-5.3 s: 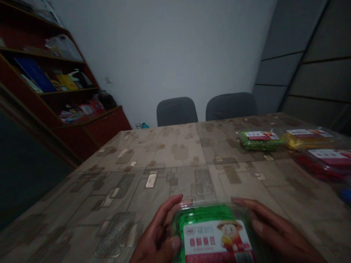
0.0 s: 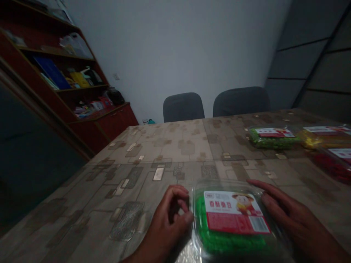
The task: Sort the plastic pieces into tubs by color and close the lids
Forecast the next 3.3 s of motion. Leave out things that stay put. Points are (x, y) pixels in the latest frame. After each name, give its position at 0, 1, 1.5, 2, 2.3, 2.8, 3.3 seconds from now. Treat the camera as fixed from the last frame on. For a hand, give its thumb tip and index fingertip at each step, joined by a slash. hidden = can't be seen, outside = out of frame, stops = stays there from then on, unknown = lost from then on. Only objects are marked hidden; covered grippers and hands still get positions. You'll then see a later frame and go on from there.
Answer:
clear lidded tub of dark green pieces: (233, 219) (234, 228) (233, 227) (234, 228) (232, 222) (228, 217) (231, 219)
left hand: (193, 217)/(190, 210) (201, 224)/(191, 214) (199, 221)/(190, 211) (197, 219)/(189, 211) (197, 206)/(191, 199) (196, 197)/(193, 200) (195, 201)/(196, 186)

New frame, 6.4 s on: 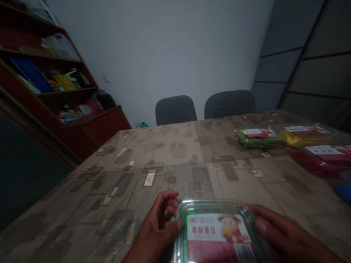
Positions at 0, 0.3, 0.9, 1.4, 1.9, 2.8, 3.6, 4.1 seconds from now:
clear lidded tub of dark green pieces: (219, 236) (230, 235) (227, 239) (228, 241) (223, 242) (216, 235) (208, 227) (208, 226)
left hand: (181, 218)/(175, 198) (208, 233)/(228, 212) outside/(237, 221) outside/(246, 227) outside/(248, 234) (182, 245)/(183, 205) (180, 214)/(180, 212) (181, 218)/(183, 217)
right hand: (257, 216)/(234, 212) (251, 215)/(231, 209) (246, 215)/(229, 209) (251, 223)/(235, 200) outside unknown

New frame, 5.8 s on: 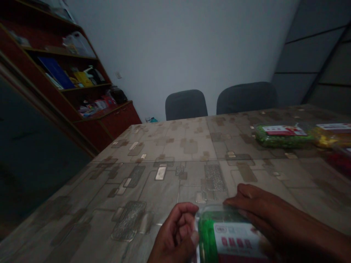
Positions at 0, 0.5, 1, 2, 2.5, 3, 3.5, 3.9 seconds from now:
clear lidded tub of dark green pieces: (241, 240) (235, 237) (247, 242) (248, 247) (248, 247) (250, 251) (250, 251) (247, 250)
left hand: (198, 232)/(196, 214) (198, 202)/(198, 214) (205, 206)/(199, 216) (207, 209)/(204, 222) (205, 210)/(205, 218) (210, 254)/(211, 210) unknown
right hand: (234, 215)/(233, 224) (230, 209)/(220, 216) (265, 205)/(263, 217) (271, 206)/(261, 216) (269, 206)/(260, 217) (270, 209)/(260, 217) (269, 209)/(259, 219) (271, 210)/(262, 220)

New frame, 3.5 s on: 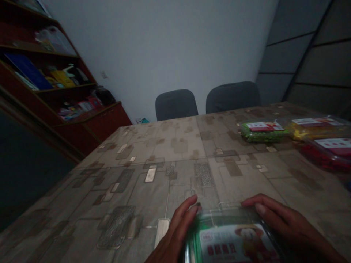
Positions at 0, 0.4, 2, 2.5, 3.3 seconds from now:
clear lidded tub of dark green pieces: (235, 242) (231, 241) (231, 239) (218, 219) (218, 220)
right hand: (251, 201)/(244, 210) (253, 201)/(246, 212) (253, 206)/(242, 207) (237, 218)/(222, 208) (234, 212)/(220, 196)

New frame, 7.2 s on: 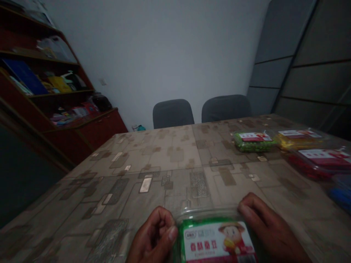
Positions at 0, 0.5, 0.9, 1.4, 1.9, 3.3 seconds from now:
right hand: (239, 202)/(244, 221) (232, 195)/(238, 215) (230, 195)/(233, 212) (233, 212)/(222, 192) (213, 222)/(213, 200) (224, 223)/(216, 201)

